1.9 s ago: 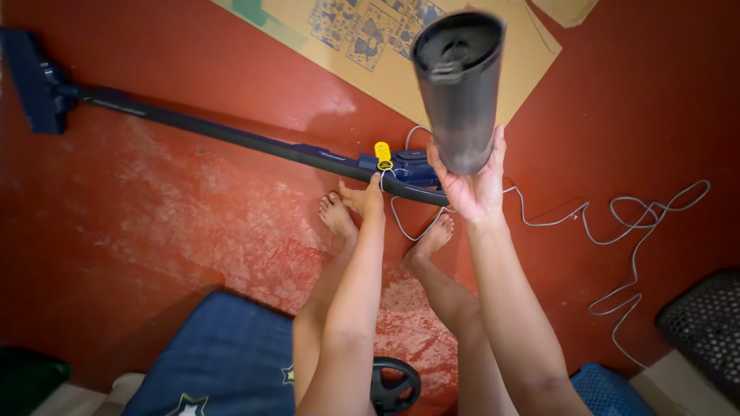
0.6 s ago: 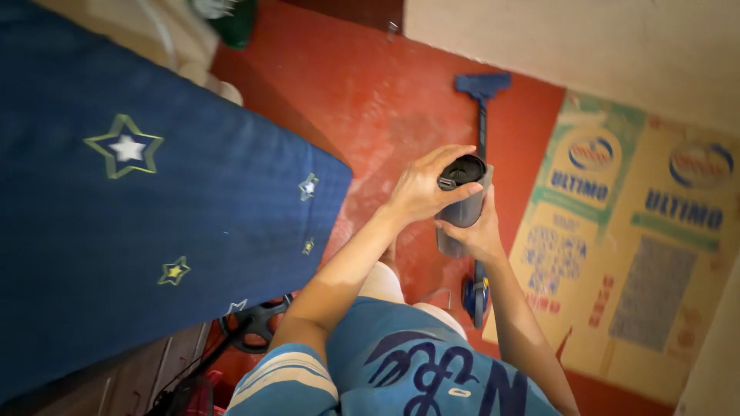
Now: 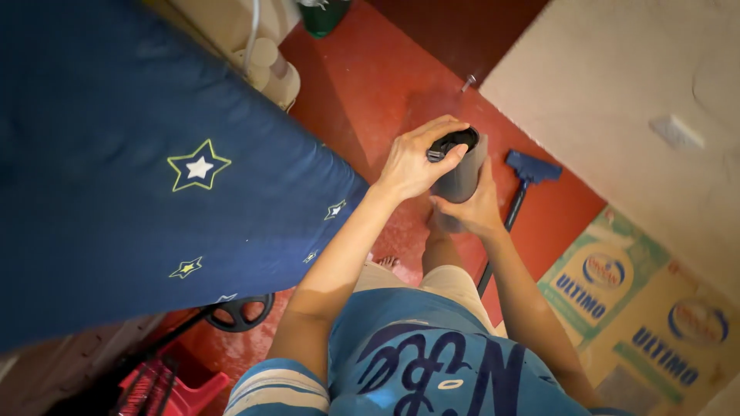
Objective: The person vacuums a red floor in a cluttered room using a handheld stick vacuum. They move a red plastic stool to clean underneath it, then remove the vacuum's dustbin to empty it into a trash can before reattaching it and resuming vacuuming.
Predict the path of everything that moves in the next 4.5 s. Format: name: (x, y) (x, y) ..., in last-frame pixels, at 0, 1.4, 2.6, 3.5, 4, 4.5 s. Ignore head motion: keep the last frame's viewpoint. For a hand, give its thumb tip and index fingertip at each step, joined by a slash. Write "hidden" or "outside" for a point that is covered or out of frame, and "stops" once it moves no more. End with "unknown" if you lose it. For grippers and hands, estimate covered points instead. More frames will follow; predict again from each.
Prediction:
translucent gray dustbin cup: (460, 176) outside outside outside outside (343, 17)
black cylindrical vacuum filter with lid: (453, 146) outside outside outside (305, 53) (338, 75)
left hand: (462, 149)/(460, 123) outside outside (284, 41)/(278, 30) (317, 92)/(314, 84) (339, 99)/(343, 97)
right hand: (434, 195)/(468, 145) (340, 17)/outside outside outside outside (342, 7)/(340, 1)

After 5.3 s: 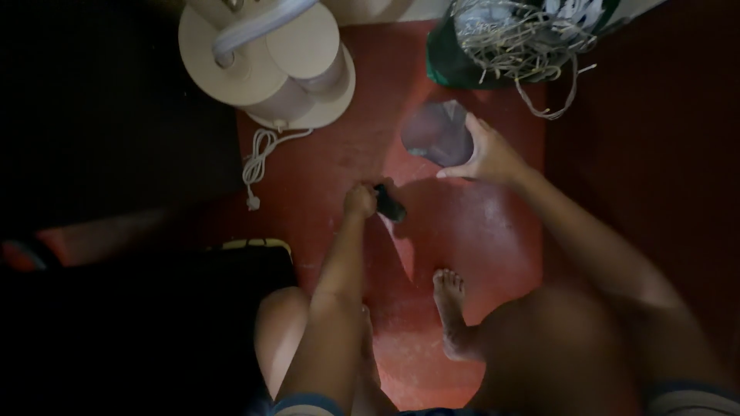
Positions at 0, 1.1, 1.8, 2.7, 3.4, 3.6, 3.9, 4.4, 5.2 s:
translucent gray dustbin cup: (438, 133) (426, 130) (381, 119) (311, 206) hidden hidden hidden hidden hidden
left hand: (373, 191)/(371, 190) (345, 141)/(326, 119) (45, 199)/outside (187, 307)/(90, 277) outside outside outside outside unknown
right hand: (439, 174)/(450, 112) (413, 156)/(421, 111) (376, 148)/(383, 103) (299, 324)/(315, 138) unknown

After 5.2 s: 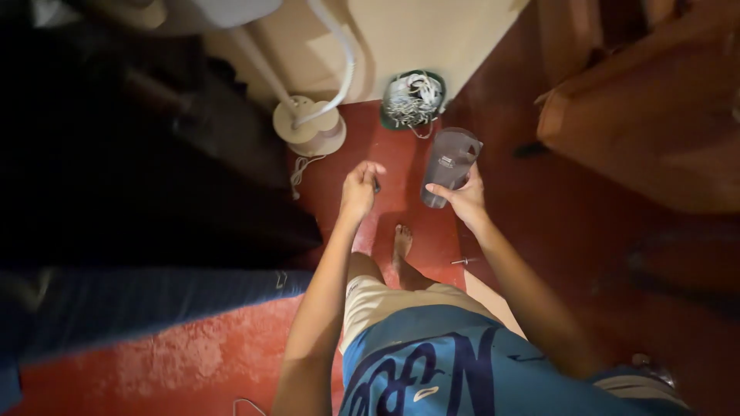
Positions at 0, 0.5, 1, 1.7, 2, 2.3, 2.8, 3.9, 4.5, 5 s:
translucent gray dustbin cup: (450, 165) (451, 155) (434, 142) (435, 171) (441, 163) (445, 165) (423, 165) (366, 133) (362, 134) (374, 143)
left hand: (372, 168)/(381, 171) (387, 122)/(384, 113) (396, 111)/(396, 102) (420, 98)/(430, 85) (416, 98)/(426, 86) (410, 94)/(420, 76) (366, 158)/(365, 151) (390, 206)/(385, 203) (392, 214)/(392, 208) (392, 212)/(393, 203)
right hand: (429, 186)/(452, 153) (431, 169)/(462, 149) (417, 148)/(439, 140) (423, 172)/(442, 171) (429, 163)/(448, 163) (430, 167)/(450, 167) (410, 173)/(432, 161) (366, 122)/(365, 134) (366, 125)/(358, 136) (378, 131)/(373, 143)

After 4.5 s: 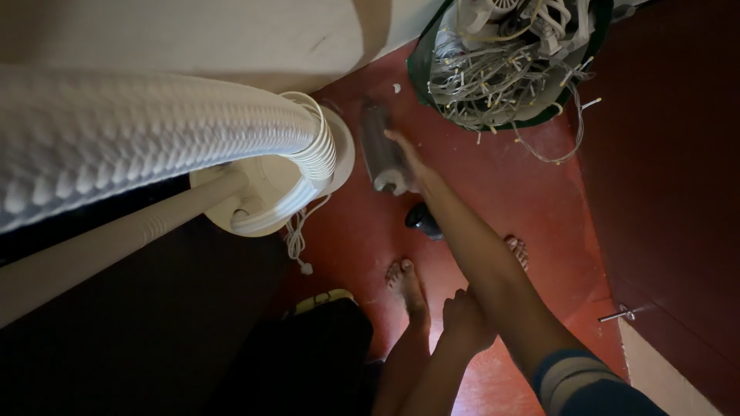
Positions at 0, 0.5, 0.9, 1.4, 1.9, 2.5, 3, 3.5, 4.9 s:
translucent gray dustbin cup: (384, 148) (412, 156) (426, 187) (479, 283) outside (404, 407) (395, 348) outside outside
black cylindrical vacuum filter with lid: (423, 221) (423, 221) (423, 221) (423, 221) (423, 221) (423, 221) (423, 220) outside hidden
left hand: (491, 314)/(486, 296) (492, 318)/(487, 290) (502, 319)/(487, 292) (471, 338)/(459, 319) outside outside/(394, 391) (420, 354)/(382, 337) outside unknown
right hand: (389, 133)/(376, 146) (417, 136)/(407, 148) (420, 175)/(424, 179) (468, 297)/(489, 239) outside (439, 271)/(449, 235) (407, 224)/(413, 201) outside unknown

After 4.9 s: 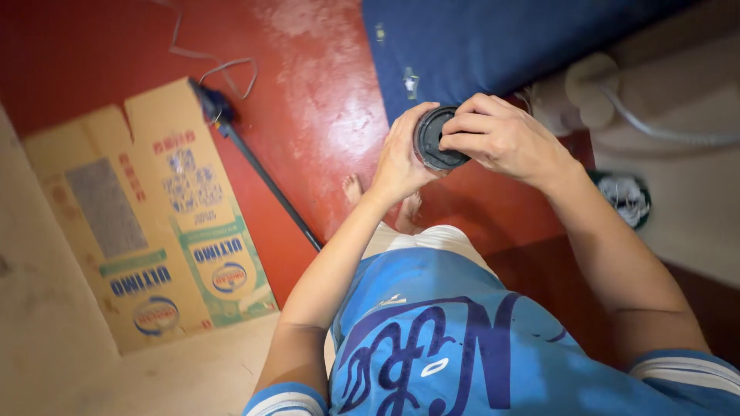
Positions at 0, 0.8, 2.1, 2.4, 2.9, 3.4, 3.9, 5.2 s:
translucent gray dustbin cup: (430, 141) (213, 150) (189, 123) (211, 132) (230, 136) (232, 128) (220, 130) (167, 164)
black cylindrical vacuum filter with lid: (442, 139) (174, 151) (141, 128) (161, 130) (151, 122) (136, 111) (149, 118) (127, 161)
left hand: (448, 166)/(434, 105) (251, 157)/(184, 114) (223, 138)/(169, 85) (239, 157)/(202, 86) (248, 179)/(235, 88) (245, 181)/(243, 99) (241, 176)/(230, 90) (186, 161)/(150, 155)
right hand: (463, 152)/(447, 141) (242, 152)/(212, 152) (213, 145)/(179, 138) (238, 146)/(194, 139) (219, 135)/(188, 125) (198, 119)/(169, 110) (218, 132)/(187, 123) (203, 89)/(185, 79)

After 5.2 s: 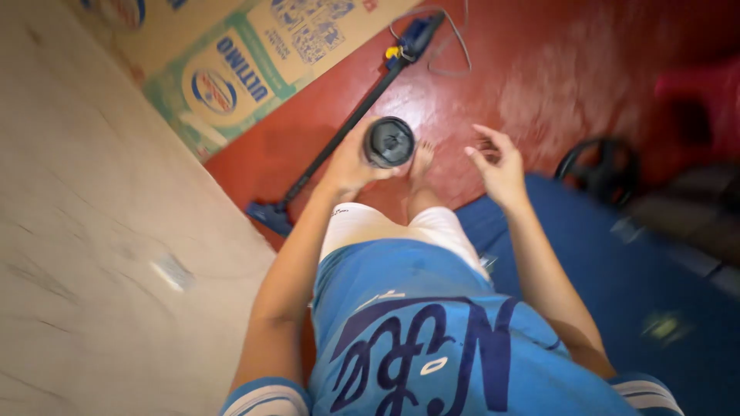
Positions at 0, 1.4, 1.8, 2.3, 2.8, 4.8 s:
translucent gray dustbin cup: (384, 146) (357, 79) (354, 86) (329, 75) (287, 43) (326, 54)
black cylindrical vacuum filter with lid: (391, 141) (357, 74) (355, 81) (329, 68) (291, 30) outside
blue corded stick vacuum: (376, 92) (384, 100) (385, 102) (380, 72) (351, 20) hidden
left hand: (396, 173)/(388, 119) (370, 86)/(347, 67) (370, 94)/(343, 74) (351, 84)/(312, 60) (319, 59)/(265, 17) (324, 48)/outside
right hand: (468, 150)/(475, 127) (434, 47)/(442, 44) (437, 59)/(440, 59) (446, 23)/(452, 18) outside unknown

